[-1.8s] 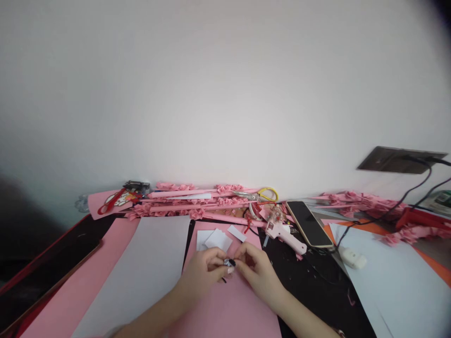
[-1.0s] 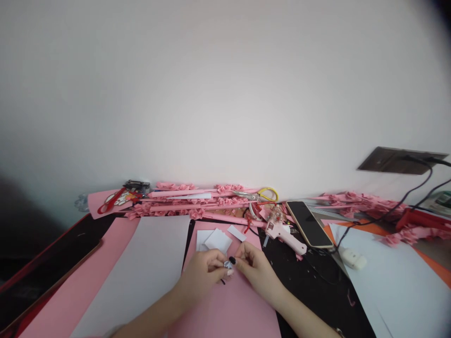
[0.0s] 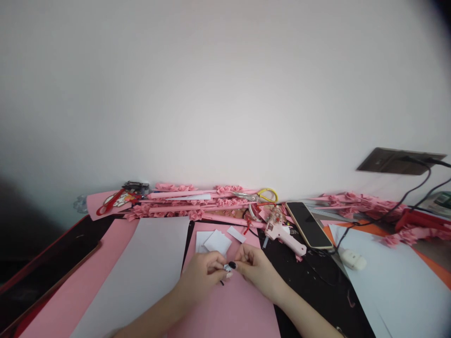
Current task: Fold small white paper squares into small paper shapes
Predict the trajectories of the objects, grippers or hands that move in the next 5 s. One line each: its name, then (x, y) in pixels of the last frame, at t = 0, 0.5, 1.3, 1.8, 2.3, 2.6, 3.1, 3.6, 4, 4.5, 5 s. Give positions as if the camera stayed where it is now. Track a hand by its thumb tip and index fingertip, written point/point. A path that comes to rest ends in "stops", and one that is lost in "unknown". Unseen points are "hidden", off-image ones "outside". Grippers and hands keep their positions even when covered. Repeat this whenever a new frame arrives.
left hand: (228, 274)/(228, 272) (227, 275)/(229, 273) (230, 268)/(230, 268) (226, 273)/(231, 270) (225, 277)/(231, 275) (227, 277)/(231, 277) (226, 278)/(230, 279) (228, 277)/(230, 282) (230, 275)/(228, 277) (231, 271)/(232, 269) (229, 272)/(230, 275)
right hand: (228, 262)/(239, 266) (230, 263)/(240, 268) (234, 254)/(240, 264) (232, 262)/(235, 264) (233, 268)/(234, 269) (234, 265)/(239, 272) (230, 266)/(238, 269) (229, 265)/(240, 269) (229, 261)/(240, 269) (235, 250)/(238, 261) (233, 262)/(239, 267)

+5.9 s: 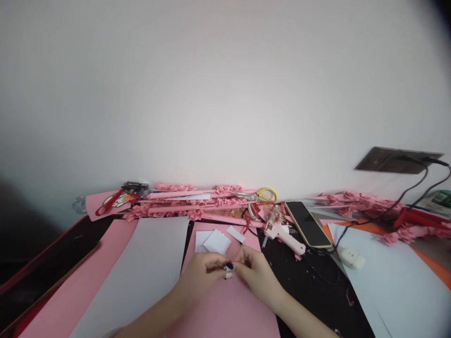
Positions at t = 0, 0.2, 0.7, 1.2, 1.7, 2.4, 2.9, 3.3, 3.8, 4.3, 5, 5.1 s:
left hand: (229, 274)/(232, 274) (228, 273)/(231, 276) (226, 273)/(231, 278) (228, 268)/(232, 265) (227, 275)/(230, 279) (228, 277)/(234, 273) (229, 277)/(234, 276) (229, 275)/(233, 276) (228, 276)/(232, 279) (228, 277)/(234, 277) (231, 269)/(232, 266) (228, 259)/(231, 264)
right hand: (231, 263)/(238, 268) (230, 263)/(238, 267) (227, 265)/(239, 267) (234, 252)/(239, 260) (232, 265)/(234, 270) (233, 266)/(239, 272) (229, 268)/(237, 270) (230, 265)/(237, 269) (229, 267)/(238, 269) (229, 271)/(239, 273) (232, 257)/(237, 265) (233, 256)/(238, 264)

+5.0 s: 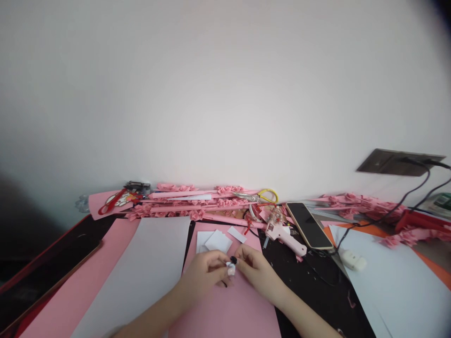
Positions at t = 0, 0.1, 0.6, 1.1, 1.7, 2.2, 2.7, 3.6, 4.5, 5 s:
small folded white paper shape: (230, 267) (231, 268) (232, 263) (223, 248) (200, 227) (195, 227) stops
white paper square: (218, 242) (218, 242) (218, 242) (218, 242) (218, 242) (218, 242) (220, 249) (233, 254) (227, 252) (226, 251)
left hand: (232, 269)/(233, 267) (229, 259)/(232, 264) (230, 259)/(234, 262) (223, 247)/(226, 248) (197, 229)/(201, 227) (192, 226)/(195, 221) (212, 248)/(209, 246) (230, 260)/(237, 252) (229, 257)/(235, 245) (225, 252)/(233, 245)
right hand: (233, 257)/(238, 266) (234, 256)/(238, 265) (237, 255)/(240, 263) (241, 256)/(238, 253) (247, 248)/(243, 251) (247, 249)/(243, 252) (246, 249)/(242, 252) (244, 249)/(239, 261) (244, 261)/(226, 244) (242, 269)/(224, 246)

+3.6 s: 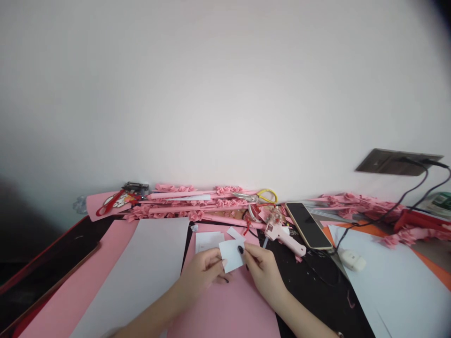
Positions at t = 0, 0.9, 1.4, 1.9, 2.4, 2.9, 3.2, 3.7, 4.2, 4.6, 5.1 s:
white paper square: (232, 254) (226, 253) (225, 252) (224, 251) (224, 254) (223, 253) (223, 253) (223, 255) (233, 267) (234, 267) (234, 271)
left hand: (229, 261)/(236, 253) (228, 258)/(234, 246) (224, 252)/(232, 246) (226, 254)/(236, 246) (231, 259)/(241, 257) (226, 256)/(237, 254) (227, 256)/(238, 254) (228, 259)/(236, 264) (229, 270)/(236, 251) (229, 275)/(236, 255) (229, 273)/(225, 284)
right hand: (243, 250)/(238, 262) (243, 261)/(225, 245) (241, 269)/(223, 246) (237, 271)/(222, 245) (236, 273)/(223, 244) (236, 273)/(222, 245) (235, 273)/(222, 246) (237, 271)/(222, 246) (233, 262)/(240, 271) (232, 262)/(235, 270) (229, 267)/(239, 274)

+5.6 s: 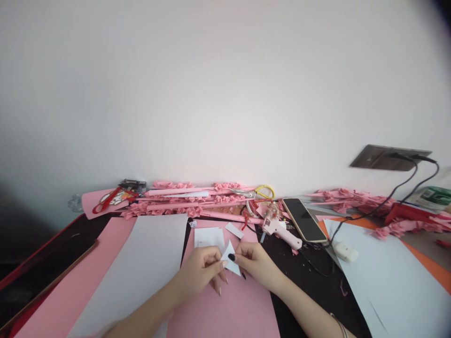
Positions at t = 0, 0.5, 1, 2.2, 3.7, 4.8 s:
white paper square: (230, 259) (227, 251) (231, 261) (226, 250) (227, 251) (228, 254)
left hand: (228, 260)/(221, 270) (225, 252)/(218, 263) (229, 262)/(221, 270) (224, 253)/(218, 265) unknown
right hand: (229, 256)/(241, 266) (229, 255)/(237, 273) (230, 267)/(233, 267) (233, 256)/(229, 236) (233, 255)/(236, 266) (234, 250)/(226, 252)

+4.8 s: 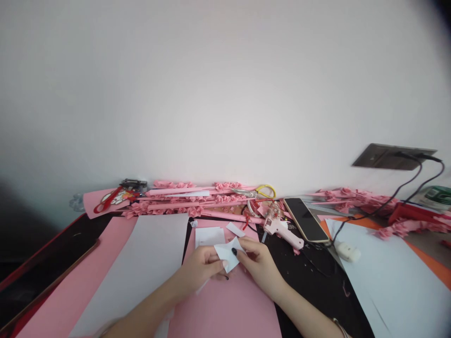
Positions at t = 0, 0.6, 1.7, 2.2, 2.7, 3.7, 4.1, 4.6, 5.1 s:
white paper square: (229, 254) (226, 253) (227, 251) (223, 265) (231, 258) (228, 255) stops
left hand: (231, 261)/(238, 259) (223, 248)/(232, 246) (226, 255)/(228, 257) (224, 252)/(222, 257) (227, 268)/(231, 249) (225, 252)/(226, 255) (219, 249)/(223, 251) (225, 251)/(226, 248) (224, 250)/(226, 248)
right hand: (235, 250)/(227, 252) (238, 267)/(221, 245) (237, 253)/(243, 267) (233, 262)/(247, 271) (240, 242)/(251, 264) (234, 252)/(233, 251) (240, 250)/(231, 253) (232, 252)/(227, 250) (230, 254)/(227, 248)

